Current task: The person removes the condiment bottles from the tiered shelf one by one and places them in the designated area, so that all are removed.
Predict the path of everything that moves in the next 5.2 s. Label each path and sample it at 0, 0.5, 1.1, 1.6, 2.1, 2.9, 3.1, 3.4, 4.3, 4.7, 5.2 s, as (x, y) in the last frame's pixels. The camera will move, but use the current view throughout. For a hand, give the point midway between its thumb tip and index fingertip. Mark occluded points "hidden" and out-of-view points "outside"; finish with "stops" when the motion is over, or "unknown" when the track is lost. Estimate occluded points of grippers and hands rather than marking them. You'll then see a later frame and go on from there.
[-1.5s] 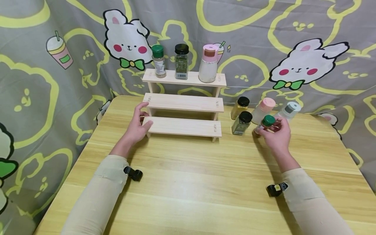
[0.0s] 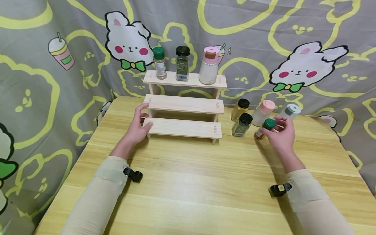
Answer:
green-capped bottle of red spice: (265, 129) (259, 122) stops
right hand: (270, 123) (272, 115) (266, 104) (254, 94) (240, 84) (224, 72) (219, 68) (215, 66) (210, 63) (209, 63) (212, 60)

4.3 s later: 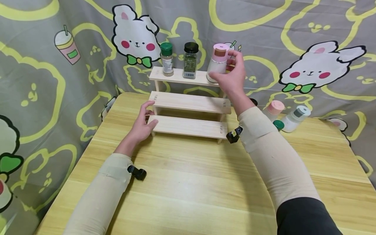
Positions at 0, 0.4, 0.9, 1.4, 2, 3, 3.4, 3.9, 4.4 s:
white shaker with pink and brown cap: (218, 63) (218, 63) (220, 61) (225, 58) (238, 59) (272, 70) (290, 76) (305, 86) (313, 97)
right hand: (219, 61) (218, 60) (221, 58) (226, 56) (239, 57) (273, 69) (291, 75) (306, 84) (318, 95)

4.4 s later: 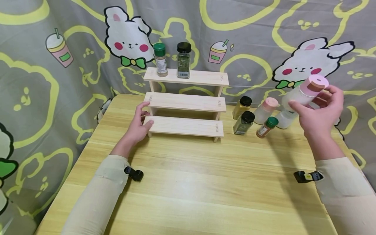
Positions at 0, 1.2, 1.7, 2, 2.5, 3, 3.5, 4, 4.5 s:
white shaker with pink and brown cap: (304, 93) (304, 121) (300, 127) (297, 129) (297, 131) (295, 132) (294, 132) stops
right hand: (309, 92) (308, 120) (304, 126) (301, 128) (300, 129) (298, 131) (298, 130) (306, 123) (310, 113)

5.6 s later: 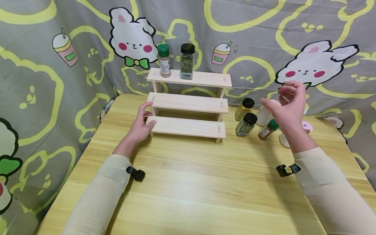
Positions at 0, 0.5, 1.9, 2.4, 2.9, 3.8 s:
right hand: (275, 90) (257, 83) (215, 65) (201, 59) (191, 58) (186, 56)

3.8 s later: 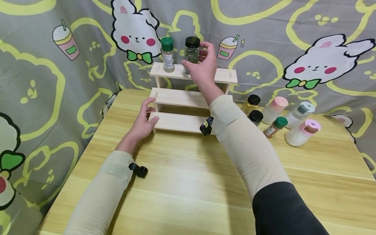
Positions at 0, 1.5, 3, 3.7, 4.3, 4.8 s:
black-capped square jar of green herbs: (192, 55) (214, 58) (253, 94) (265, 117) (263, 132) (258, 138)
right hand: (191, 51) (214, 55) (253, 90) (267, 114) (265, 131) (260, 137)

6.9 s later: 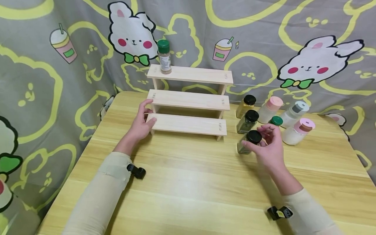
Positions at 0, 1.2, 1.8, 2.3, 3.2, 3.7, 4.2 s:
right hand: (254, 135) (228, 97) (202, 80) (190, 70) (176, 57) (168, 55) (163, 52)

